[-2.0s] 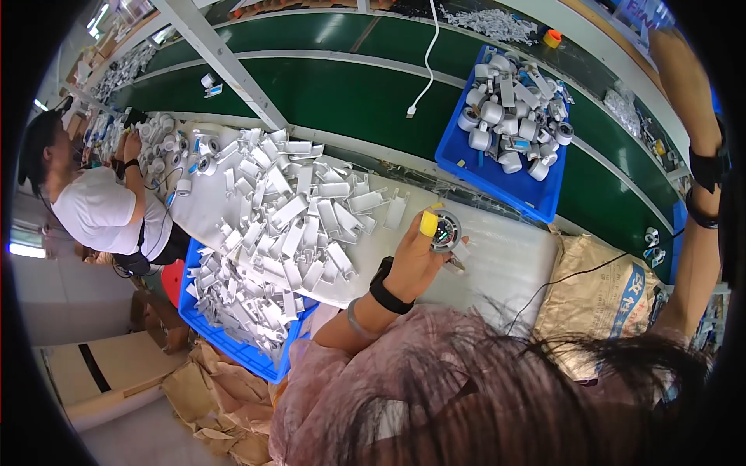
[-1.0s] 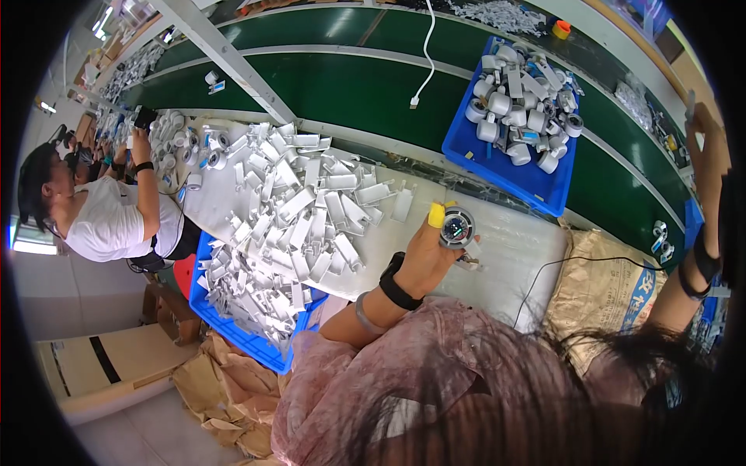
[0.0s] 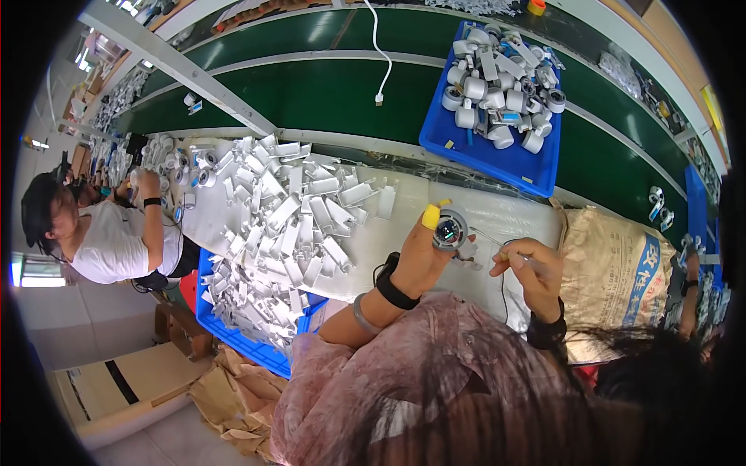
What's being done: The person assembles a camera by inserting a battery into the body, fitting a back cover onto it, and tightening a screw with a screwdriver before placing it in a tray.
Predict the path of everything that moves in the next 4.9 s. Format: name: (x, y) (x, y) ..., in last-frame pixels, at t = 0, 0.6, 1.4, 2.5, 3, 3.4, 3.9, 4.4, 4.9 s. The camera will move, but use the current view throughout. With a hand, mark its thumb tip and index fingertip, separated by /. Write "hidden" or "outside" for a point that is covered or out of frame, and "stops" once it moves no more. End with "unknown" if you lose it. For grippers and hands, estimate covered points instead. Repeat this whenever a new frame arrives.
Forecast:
white camera body with folding handle: (449, 231) (448, 246) (446, 267) (450, 277) (453, 283) (454, 287) (471, 231) (488, 235) (486, 241)
thin clear-handled screwdriver: (521, 257) (507, 272) (489, 295) (499, 303) (499, 307) (506, 311) hidden hidden hidden
left hand: (432, 211)/(453, 203) (424, 211)/(456, 223) (446, 229)/(467, 248) (451, 238)/(471, 261) (456, 244)/(476, 269) (458, 245)/(478, 271) (467, 215)/(473, 204) (482, 218)/(486, 204) (469, 215)/(480, 208)
right hand: (513, 256)/(504, 254) (528, 264)/(511, 282) (485, 296)/(491, 296) (503, 303)/(500, 317) (500, 307)/(499, 316) (500, 304)/(499, 316) (508, 242)/(487, 238) (507, 244)/(492, 237) (502, 255)/(494, 237)

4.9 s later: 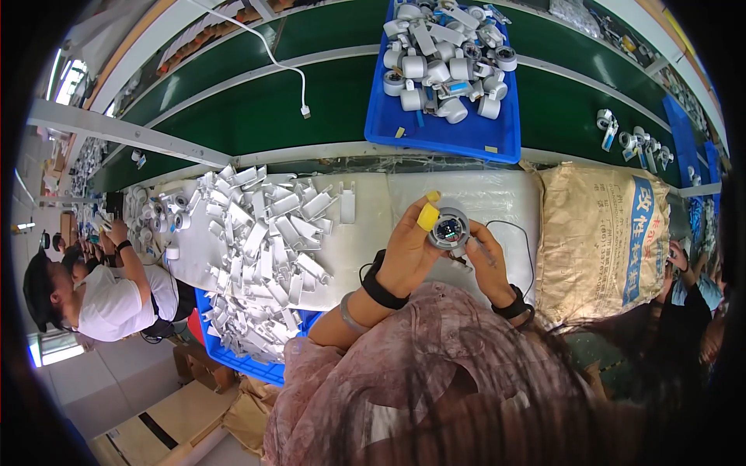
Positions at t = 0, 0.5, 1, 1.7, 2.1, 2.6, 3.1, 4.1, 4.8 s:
white camera body with folding handle: (449, 230) (441, 233) (438, 241) (379, 190) (396, 195) (407, 215) (402, 222) (404, 217) (402, 215)
thin clear-handled screwdriver: hidden (466, 252) (487, 262) hidden hidden (453, 213) stops
left hand: (422, 208)/(437, 195) (420, 211)/(431, 202) (416, 210)/(433, 217) (358, 184)/(369, 178) (374, 188)/(391, 186) (391, 203)/(394, 189) stops
right hand: (468, 241)/(458, 223) (444, 254)/(458, 221) (500, 260)/(480, 268) (457, 247)/(460, 246) (432, 237)/(438, 202) (445, 226)/(437, 221) stops

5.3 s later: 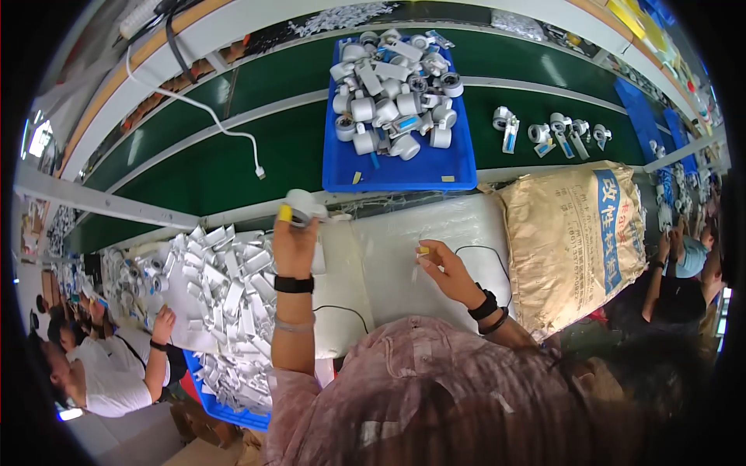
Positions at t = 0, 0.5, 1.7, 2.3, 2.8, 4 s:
white camera body with folding handle: (307, 209) (289, 152) (226, 173) stops
white camera body with blue battery: (506, 126) (506, 126) (435, 293) (443, 311) (437, 297) (444, 291)
left hand: (281, 210)/(289, 201) (293, 188)/(280, 185) (437, 292)/(435, 272) (422, 313)/(428, 284) (427, 290)/(436, 274) (440, 295)/(443, 271)
right hand: (424, 263)/(422, 243) (518, 146)/(523, 137) (448, 290)/(439, 279) (451, 298)/(455, 294) (451, 294)/(453, 288) (446, 289)/(448, 283)

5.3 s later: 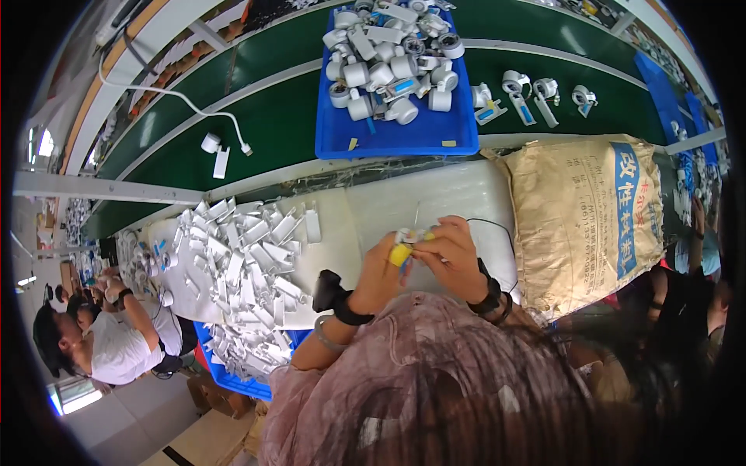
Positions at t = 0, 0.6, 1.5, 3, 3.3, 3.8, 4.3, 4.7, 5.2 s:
white camera body with blue battery: (404, 245) (191, 147) stops
white camera body with blue battery: (485, 103) (477, 95) (441, 232) (381, 251) (382, 244) (401, 244) (410, 243) stops
left hand: (398, 244)/(409, 235) (279, 177)/(268, 171) (444, 258)/(434, 238) (380, 260)/(379, 231) (390, 250)/(394, 231) (408, 256)/(409, 231) (412, 258)/(420, 236) stops
right hand: (424, 251)/(426, 243) (483, 105)/(486, 87) (452, 243)/(448, 231) (414, 270)/(408, 256) (418, 262)/(413, 253) (428, 251)/(428, 245) stops

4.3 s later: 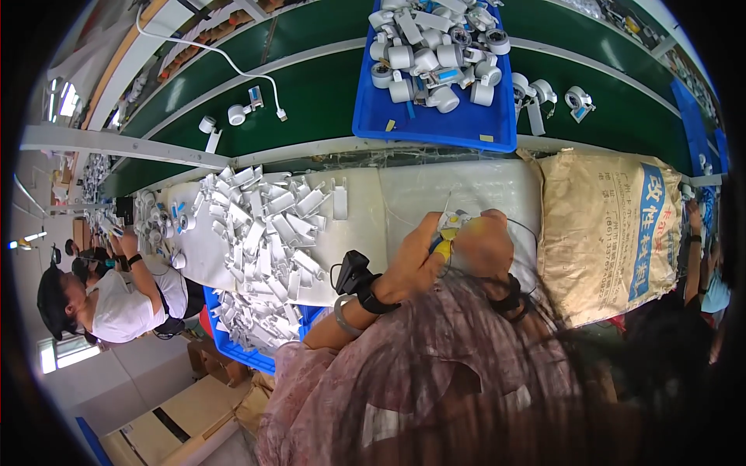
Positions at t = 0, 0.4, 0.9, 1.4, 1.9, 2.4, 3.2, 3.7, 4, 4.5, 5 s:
white camera body with blue battery: (449, 228) (452, 230) (452, 230) (454, 230) (450, 233) (451, 236) (414, 203) (265, 99) stops
left hand: (440, 246)/(451, 224) (443, 251)/(453, 227) (439, 246)/(449, 228) (443, 243)/(453, 228) (447, 247)/(453, 234) (448, 251)/(452, 238) (376, 188)/(379, 173) (313, 141)/(306, 136) (366, 169)/(369, 159) (430, 207)/(439, 202) (418, 222)/(428, 215)
right hand: (458, 241)/(463, 235) (459, 239)/(463, 234) (457, 242)/(461, 236) (459, 245)/(462, 238) (459, 245)/(460, 244) (460, 250)/(461, 249) (462, 202)/(467, 192) (528, 102)/(529, 87) (530, 100)/(528, 90) (539, 116)/(534, 110) (526, 105)/(516, 93)

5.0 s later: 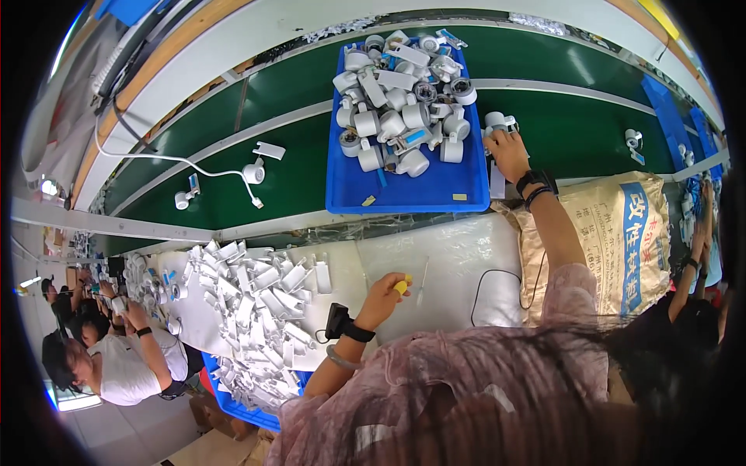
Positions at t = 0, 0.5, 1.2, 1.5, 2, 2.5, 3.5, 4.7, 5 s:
white camera body with blue battery: (492, 142) (513, 168) (428, 308) (408, 310) (407, 307) (425, 314) (431, 313) (290, 195) (281, 168)
white camera body with folding handle: (498, 177) (498, 177) (498, 177) (498, 177) (498, 177) (498, 177) (498, 177) (493, 155) (498, 153)
left hand: (399, 288)/(408, 279) (415, 299)/(421, 287) (426, 304)/(438, 285) (409, 300)/(423, 289) (409, 297)/(420, 282) (425, 320)/(436, 291) (427, 323)/(437, 296) (276, 213)/(276, 202) (330, 237)/(332, 229)
right hand: (496, 151)/(485, 141) (525, 155)/(530, 149) (435, 307)/(444, 302) (444, 315)/(449, 308) (449, 305)/(448, 303) (442, 312)/(443, 312) (446, 313)/(445, 311) (489, 172)/(488, 150) (500, 171)/(503, 147)

